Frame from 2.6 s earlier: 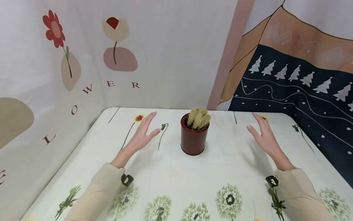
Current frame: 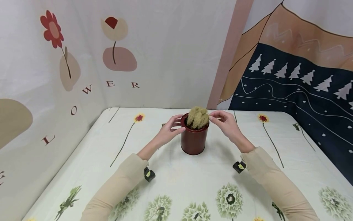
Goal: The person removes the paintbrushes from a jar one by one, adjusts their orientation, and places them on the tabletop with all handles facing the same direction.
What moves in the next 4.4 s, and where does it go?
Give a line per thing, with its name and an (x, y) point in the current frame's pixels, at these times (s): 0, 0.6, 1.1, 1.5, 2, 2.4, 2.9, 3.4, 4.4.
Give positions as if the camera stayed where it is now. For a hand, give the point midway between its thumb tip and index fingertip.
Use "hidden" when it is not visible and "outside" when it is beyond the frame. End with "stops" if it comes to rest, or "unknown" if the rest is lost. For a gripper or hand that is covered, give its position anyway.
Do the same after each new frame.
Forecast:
orange-handled paintbrush: hidden (206, 117) (209, 115) (216, 109) (229, 105) (237, 119) (231, 129) (225, 136) (215, 142)
right hand: (205, 117) (211, 108) (219, 101) (228, 92) (242, 85) (241, 93) (234, 107) (225, 114) (215, 124)

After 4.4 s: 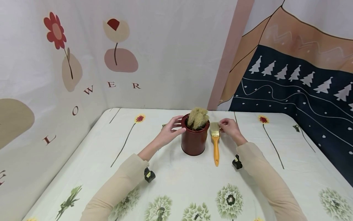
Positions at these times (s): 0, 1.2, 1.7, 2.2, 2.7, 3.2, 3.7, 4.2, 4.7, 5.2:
orange-handled paintbrush: hidden hidden hidden hidden (202, 113) (203, 113) (206, 111) (209, 111) (216, 105) (226, 101)
right hand: (215, 124) (212, 122) (208, 113) (202, 112) (202, 112) (204, 109) (210, 103) (218, 96) (230, 90) (242, 85)

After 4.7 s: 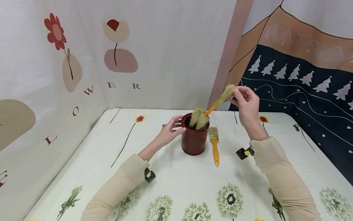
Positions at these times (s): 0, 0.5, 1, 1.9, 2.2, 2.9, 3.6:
orange-handled paintbrush: (216, 105) (225, 101) (235, 101) (239, 125) (237, 133) (232, 143) (229, 145)
right hand: (230, 89) (241, 85) (253, 86) (243, 105) (236, 111) (225, 124) (225, 127)

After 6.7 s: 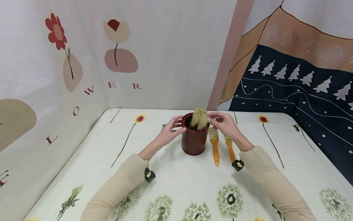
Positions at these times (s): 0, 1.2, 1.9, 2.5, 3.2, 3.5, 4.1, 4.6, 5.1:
orange-handled paintbrush: hidden (209, 116) (215, 107) (231, 105) (243, 115) (245, 123) (248, 136) (245, 144) (241, 146)
right hand: (203, 118) (217, 105) (232, 96) (248, 89) (252, 97) (252, 103) (248, 116) (239, 123) (235, 127)

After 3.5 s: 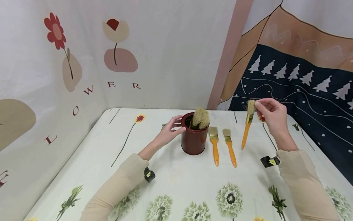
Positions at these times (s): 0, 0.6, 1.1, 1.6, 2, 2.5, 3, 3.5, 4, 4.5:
orange-handled paintbrush: (248, 124) (248, 136) (245, 144) (241, 146) (241, 146) (241, 146) (241, 150) stops
right hand: (252, 103) (247, 115) (239, 123) (235, 127) (235, 128) (236, 129) (234, 126) (229, 126) (223, 128) (216, 129)

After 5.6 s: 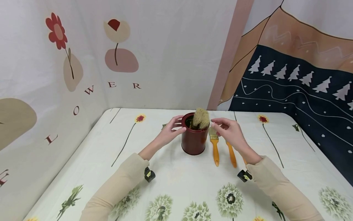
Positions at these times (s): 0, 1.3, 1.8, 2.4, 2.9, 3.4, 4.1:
wide orange-handled paintbrush: hidden (204, 121) (204, 118) (206, 117) (208, 118) (212, 113) (225, 105)
right hand: (207, 123) (202, 120) (205, 118) (211, 113) (216, 108) (227, 101) (246, 93)

